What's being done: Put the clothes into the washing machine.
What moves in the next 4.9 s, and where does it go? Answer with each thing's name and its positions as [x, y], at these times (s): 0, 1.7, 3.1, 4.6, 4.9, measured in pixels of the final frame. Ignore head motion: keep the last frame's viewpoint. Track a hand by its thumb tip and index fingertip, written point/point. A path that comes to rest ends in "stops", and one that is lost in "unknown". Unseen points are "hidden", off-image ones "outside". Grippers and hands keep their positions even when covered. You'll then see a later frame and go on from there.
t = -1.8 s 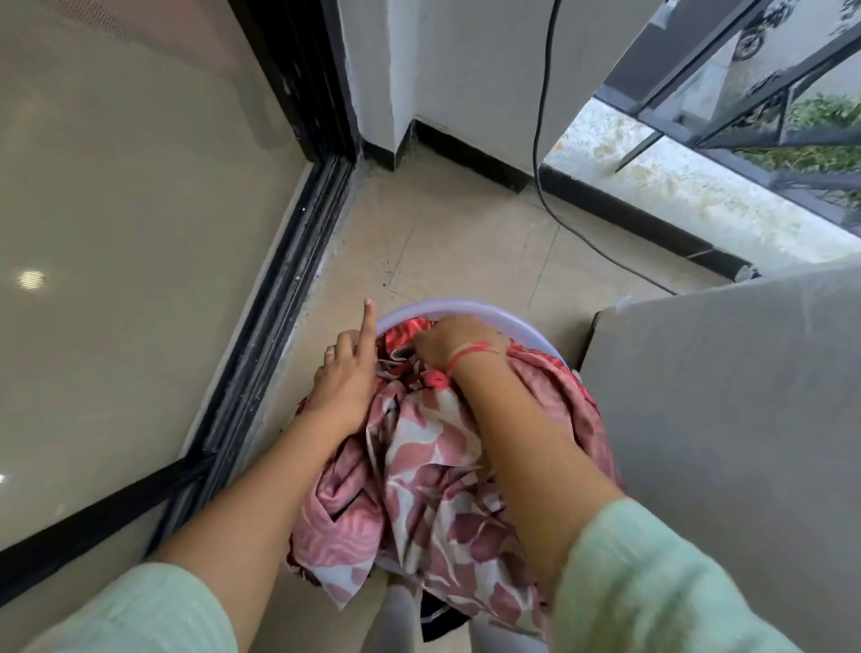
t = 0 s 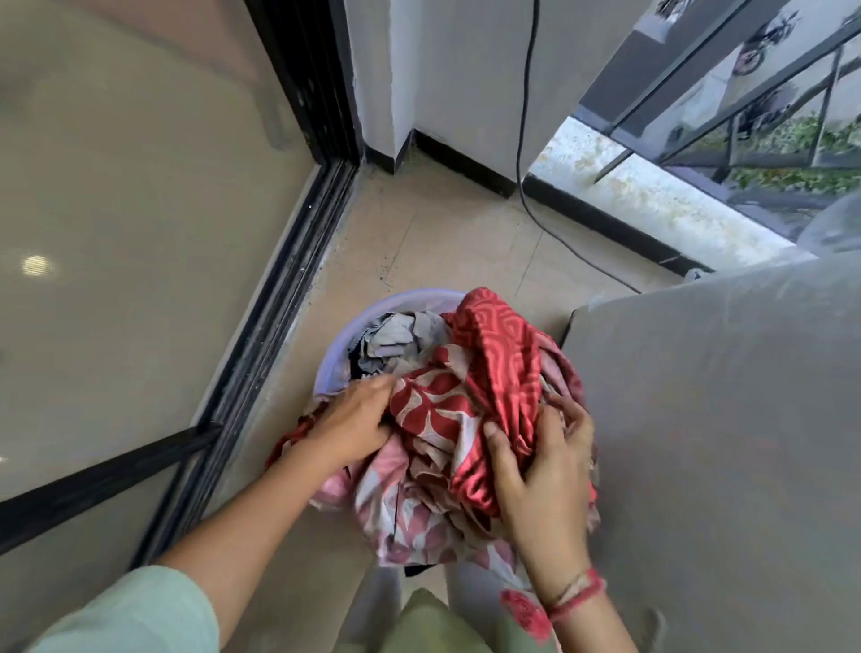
red and pink patterned curtain: [464, 424] hidden outside [685, 510] [746, 545]
lavender plastic laundry basket: [410, 370] [410, 370] [410, 370] [453, 408] [453, 415]

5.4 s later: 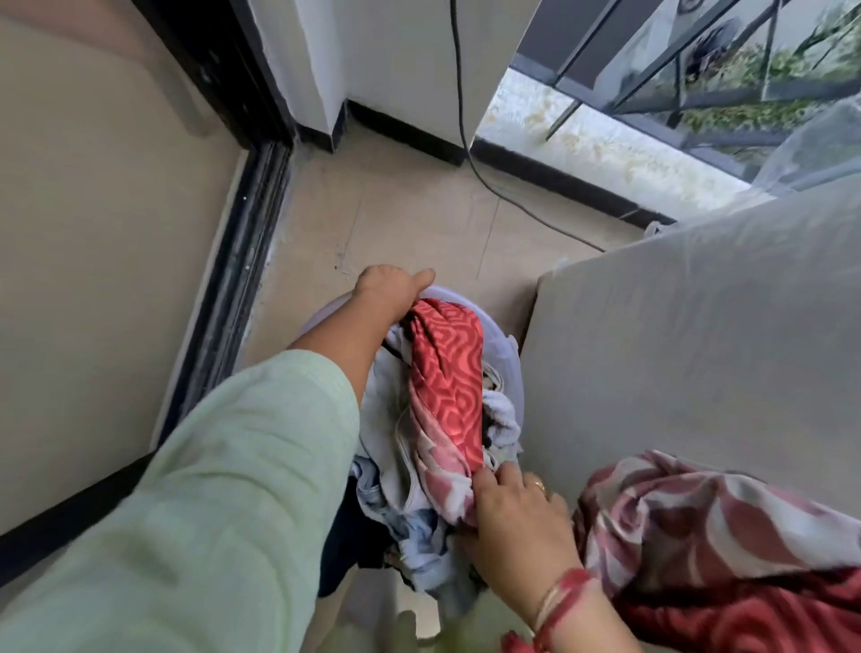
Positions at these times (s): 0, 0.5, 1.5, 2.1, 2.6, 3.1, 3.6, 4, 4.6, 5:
red and pink patterned curtain: [659, 545] [452, 451] [583, 523] [439, 474] [450, 501] [473, 507] [478, 473] [482, 432] [456, 484] [482, 403]
lavender plastic laundry basket: [417, 397] [418, 384] [415, 396] [407, 384] [398, 397] [398, 400] [389, 392] [390, 386] [414, 397] [422, 345]
left hand: [404, 287]/[422, 272] [381, 289]/[414, 269] [399, 290]/[423, 269] [371, 334]/[364, 281] [371, 362]/[378, 290] [364, 384]/[353, 306] [354, 360]/[325, 310] [410, 407]/[367, 315] [408, 434]/[385, 393] [407, 359]/[412, 315]
right hand: [454, 522]/[472, 483] [424, 330]/[426, 322] [453, 458]/[442, 409] [384, 311]/[412, 304] [433, 335]/[441, 345] [434, 337]/[444, 339] [392, 308]/[404, 309] [393, 292]/[403, 299] [412, 386]/[430, 402] [443, 300]/[472, 302]

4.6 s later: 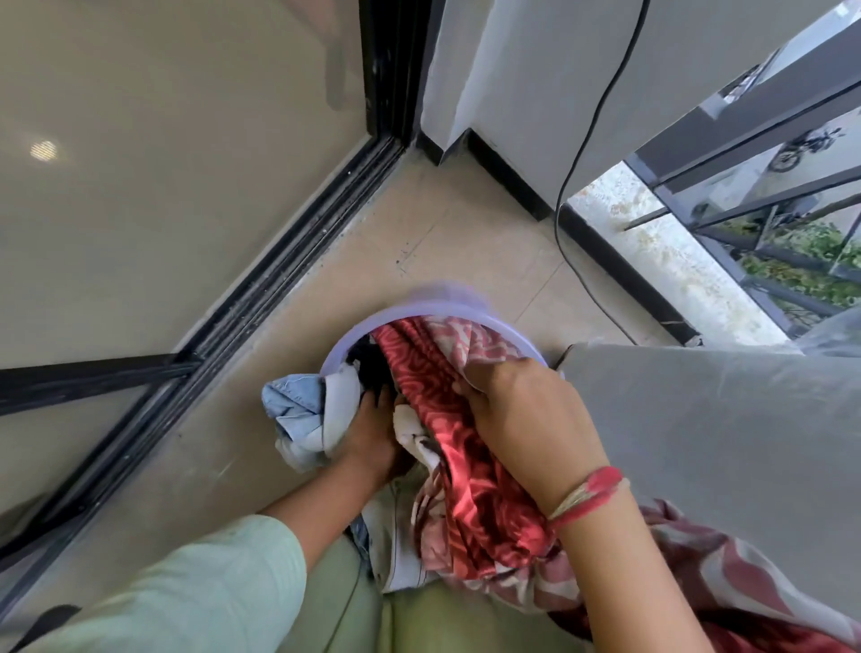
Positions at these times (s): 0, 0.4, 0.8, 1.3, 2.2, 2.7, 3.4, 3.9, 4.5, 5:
red and pink patterned curtain: [478, 485] [511, 430] [504, 440] [519, 302] [442, 423] [456, 454] [424, 438] [453, 437] [424, 458] [453, 387]
lavender plastic laundry basket: [437, 404] [465, 362] [501, 356] [498, 288] [434, 364] [450, 389] [435, 382] [447, 384] [434, 378] hidden
left hand: [421, 434]/[413, 390] [448, 368]/[467, 332] [483, 348]/[482, 309] [434, 274]/[396, 221] [377, 321]/[389, 273] [390, 337]/[393, 289] [449, 302]/[442, 306] [458, 303]/[442, 314] [444, 305]/[441, 301] [447, 290]/[441, 293]
right hand: [469, 389]/[481, 408] [515, 330]/[534, 342] [527, 327]/[571, 333] [481, 253]/[512, 196] [471, 340]/[474, 326] [467, 372]/[482, 327] [444, 322]/[451, 334] [463, 401]/[514, 457] [418, 307]/[438, 329] [442, 370]/[488, 416]

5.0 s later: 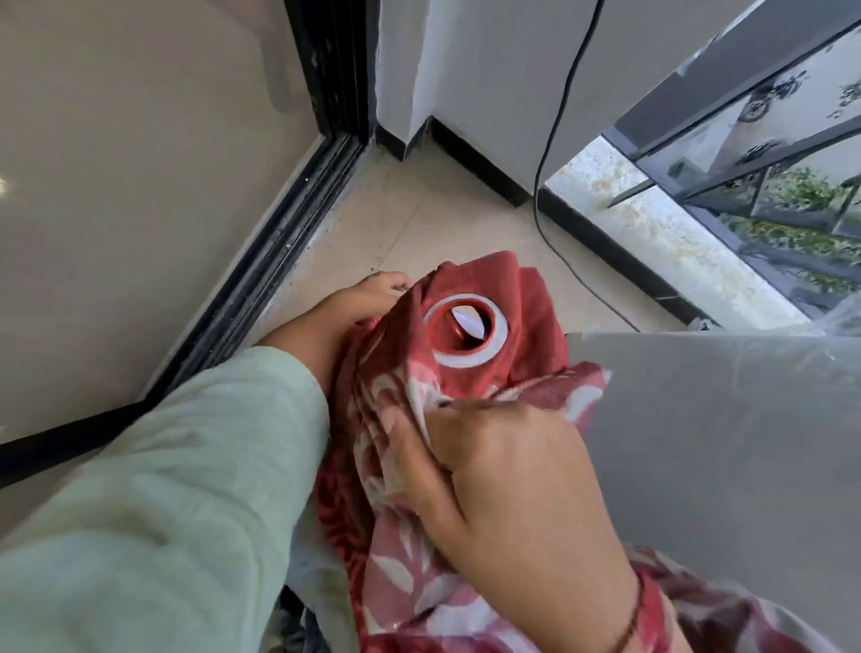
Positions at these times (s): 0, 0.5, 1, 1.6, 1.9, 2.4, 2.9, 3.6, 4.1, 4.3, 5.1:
red and pink patterned curtain: [430, 431] [398, 471] [439, 461] outside hidden hidden hidden hidden hidden hidden hidden
left hand: [422, 296]/[416, 301] [384, 319]/[375, 334] [358, 320]/[350, 338] [308, 400]/[306, 386] outside/[446, 478] unknown
right hand: [412, 417]/[474, 472] [459, 325]/[505, 291] [430, 315]/[429, 340] unknown

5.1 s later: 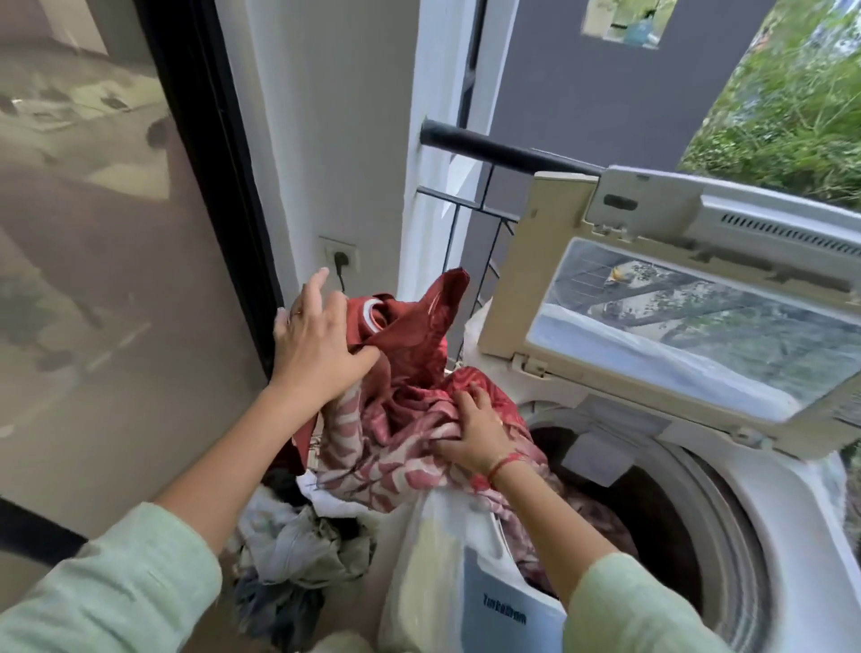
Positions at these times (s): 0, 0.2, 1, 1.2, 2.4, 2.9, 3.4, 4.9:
red and pink patterned curtain: [410, 411] [412, 404] [552, 518] [580, 543] [575, 548] stops
white cloth: [330, 498] [330, 498] [330, 498] [330, 498] [330, 498] [330, 498] [330, 498] [334, 451]
dark purple-black garment: [279, 472] [279, 472] [279, 472] [279, 472] [279, 472] [279, 472] [279, 472] [301, 480]
left hand: [373, 351]/[339, 312] [372, 352]/[340, 314] [560, 515]/[573, 465] [547, 465]/[551, 382] [336, 429]/[317, 394] [229, 516]/[231, 488] [254, 568]/[263, 522] [301, 511]/[306, 455]
right hand: [432, 443]/[457, 394] [459, 433]/[455, 417] [630, 535]/[631, 509] [624, 537]/[623, 511] [465, 448]/[461, 428] [306, 475]/[297, 457] [291, 568]/[305, 507] [353, 470]/[349, 469]

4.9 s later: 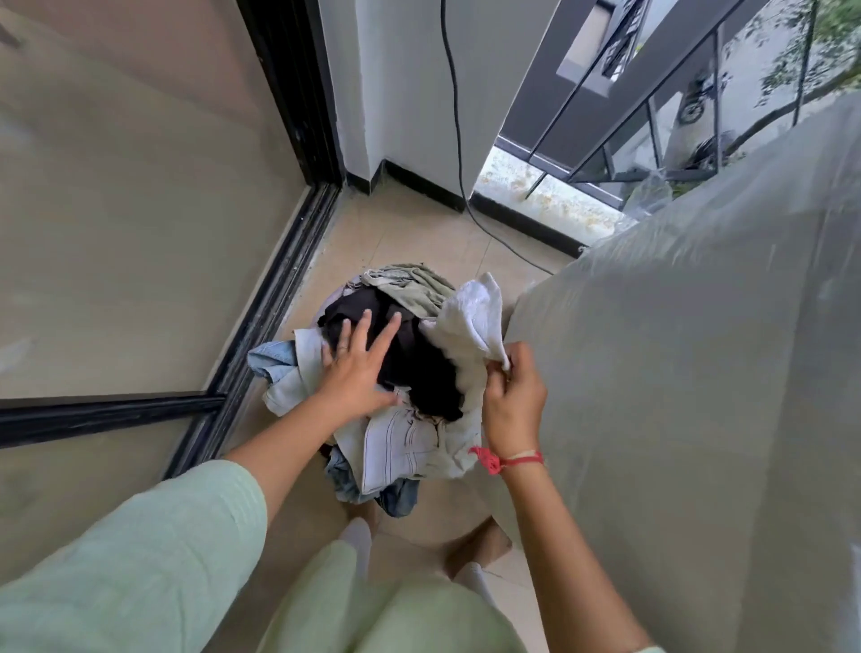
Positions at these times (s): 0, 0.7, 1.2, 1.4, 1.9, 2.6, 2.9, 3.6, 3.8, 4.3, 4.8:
white cloth: [468, 337] [561, 245] hidden hidden hidden hidden outside outside outside outside hidden
blue denim jeans: [374, 487] [374, 487] [374, 487] [374, 487] [374, 487] [374, 487] [374, 487] [374, 487] [374, 487] [374, 487] [373, 454]
dark purple-black garment: [397, 353] [407, 355] [416, 318] stops
left hand: [402, 395]/[400, 318] [389, 395]/[386, 354] [619, 461]/[600, 310] outside unknown
right hand: [495, 365]/[495, 369] [606, 336]/[606, 314] unknown

